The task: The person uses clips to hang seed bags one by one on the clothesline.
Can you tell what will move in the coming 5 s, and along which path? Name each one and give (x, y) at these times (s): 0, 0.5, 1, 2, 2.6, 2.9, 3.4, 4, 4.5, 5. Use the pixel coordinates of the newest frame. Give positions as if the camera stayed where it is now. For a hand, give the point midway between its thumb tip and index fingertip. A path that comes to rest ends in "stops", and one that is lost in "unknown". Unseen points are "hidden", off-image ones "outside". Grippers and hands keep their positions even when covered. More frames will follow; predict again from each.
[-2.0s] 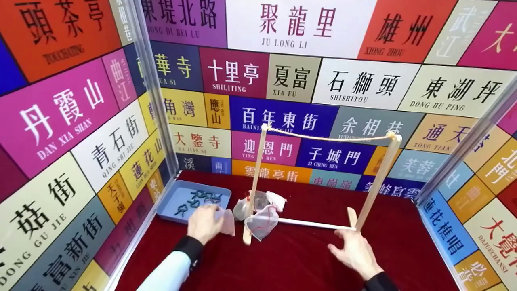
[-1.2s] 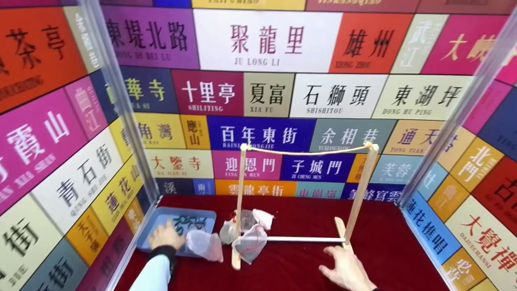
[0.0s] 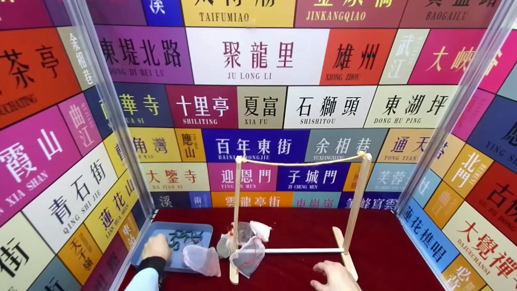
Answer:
pinkish mesh seed bag: (201, 259) (201, 259) (201, 259) (201, 259) (204, 266) (204, 269) (222, 251) (245, 205) (253, 193) (259, 188)
teal plastic clip: hidden (194, 227) (266, 255) (286, 262) (294, 264) (294, 257) (293, 218) (276, 161) (268, 167) (266, 169)
left hand: (175, 242) (207, 219) (266, 243) (210, 236) (199, 247) (201, 250) (227, 222) (255, 176) (258, 163) (262, 167)
right hand: (317, 272) (300, 262) (273, 253) (301, 266) (307, 266) (308, 259) (308, 221) (290, 166) (277, 165) (273, 172)

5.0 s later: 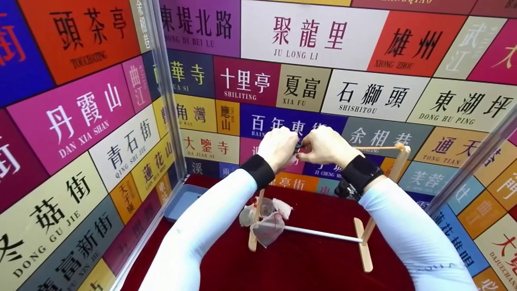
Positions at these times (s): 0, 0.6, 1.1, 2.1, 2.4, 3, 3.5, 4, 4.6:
left hand: (297, 144) (289, 144) (253, 165) (216, 198) (215, 202) (218, 207) (214, 212) (213, 212) (222, 202)
right hand: (307, 151) (321, 169) (331, 187) (330, 215) (329, 223) (329, 233) (328, 237) stops

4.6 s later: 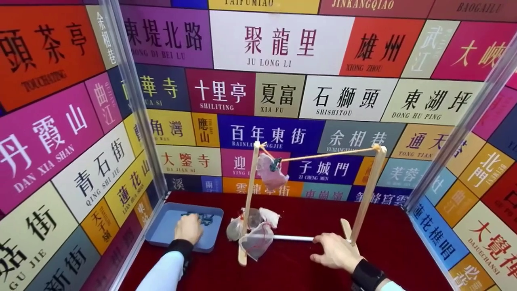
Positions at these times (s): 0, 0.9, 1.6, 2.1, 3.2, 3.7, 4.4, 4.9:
grayish mesh seed bag: (234, 230) (234, 230) (234, 230) (234, 230) (232, 231) (224, 236) (280, 216) (287, 189)
teal plastic clip: hidden (264, 238) (278, 246) (296, 243) (299, 244) (305, 218) (303, 160) (306, 171)
left hand: (206, 218) (269, 226) (265, 232) (245, 211) (235, 213) (233, 212) (289, 192) (296, 162)
right hand: (316, 246) (284, 237) (292, 249) (310, 248) (316, 248) (321, 223) (321, 163) (318, 169)

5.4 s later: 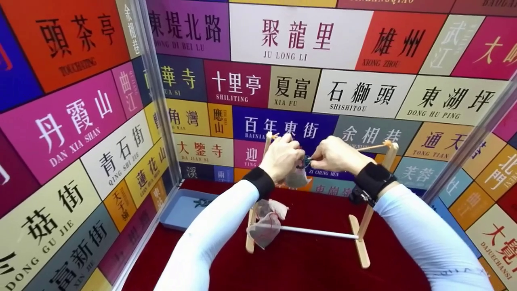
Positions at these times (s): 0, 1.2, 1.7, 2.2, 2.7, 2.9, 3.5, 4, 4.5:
left hand: (304, 156) (247, 170) (226, 196) (224, 211) (223, 213) (225, 211) (226, 213) (223, 222) (225, 221)
right hand: (319, 162) (321, 199) (324, 220) (323, 233) (323, 246) (323, 248) (321, 251) (316, 256) (320, 259)

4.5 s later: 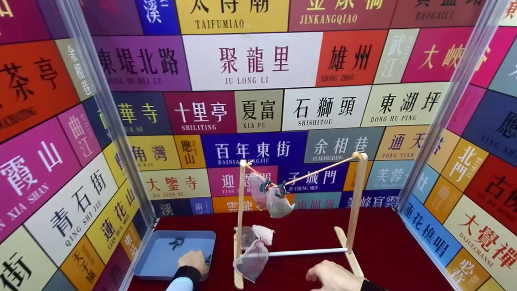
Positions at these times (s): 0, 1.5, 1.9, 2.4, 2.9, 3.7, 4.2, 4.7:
mesh seed bag with red string: (251, 261) (251, 261) (251, 261) (251, 261) (251, 261) (259, 256) (270, 263) (299, 239)
teal plastic clip: hidden (223, 243) (263, 254) (277, 259) (283, 255) (294, 264) (298, 232) (303, 176)
left hand: (208, 259) (227, 233) (266, 242) (281, 248) (249, 242) (258, 250) (270, 250) (297, 226)
right hand: (313, 284) (301, 275) (286, 258) (287, 258) (300, 260) (309, 267) (314, 235) (323, 177)

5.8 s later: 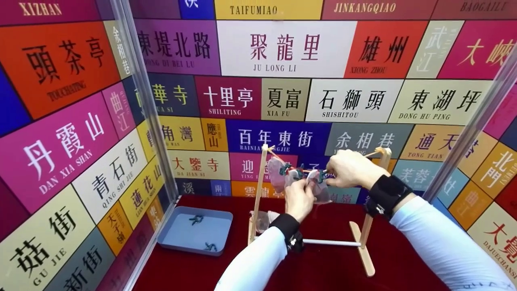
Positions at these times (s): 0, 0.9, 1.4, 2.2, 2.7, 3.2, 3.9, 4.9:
teal plastic clip: (211, 247) (211, 247) (214, 245) (219, 242) (219, 237) (219, 232) (294, 245) (314, 251)
left hand: (319, 182) (288, 209) (237, 218) (225, 241) (216, 240) (230, 227) (296, 231) (287, 214)
right hand: (336, 175) (334, 201) (335, 222) (336, 250) (330, 256) (327, 257) (300, 253) (330, 258)

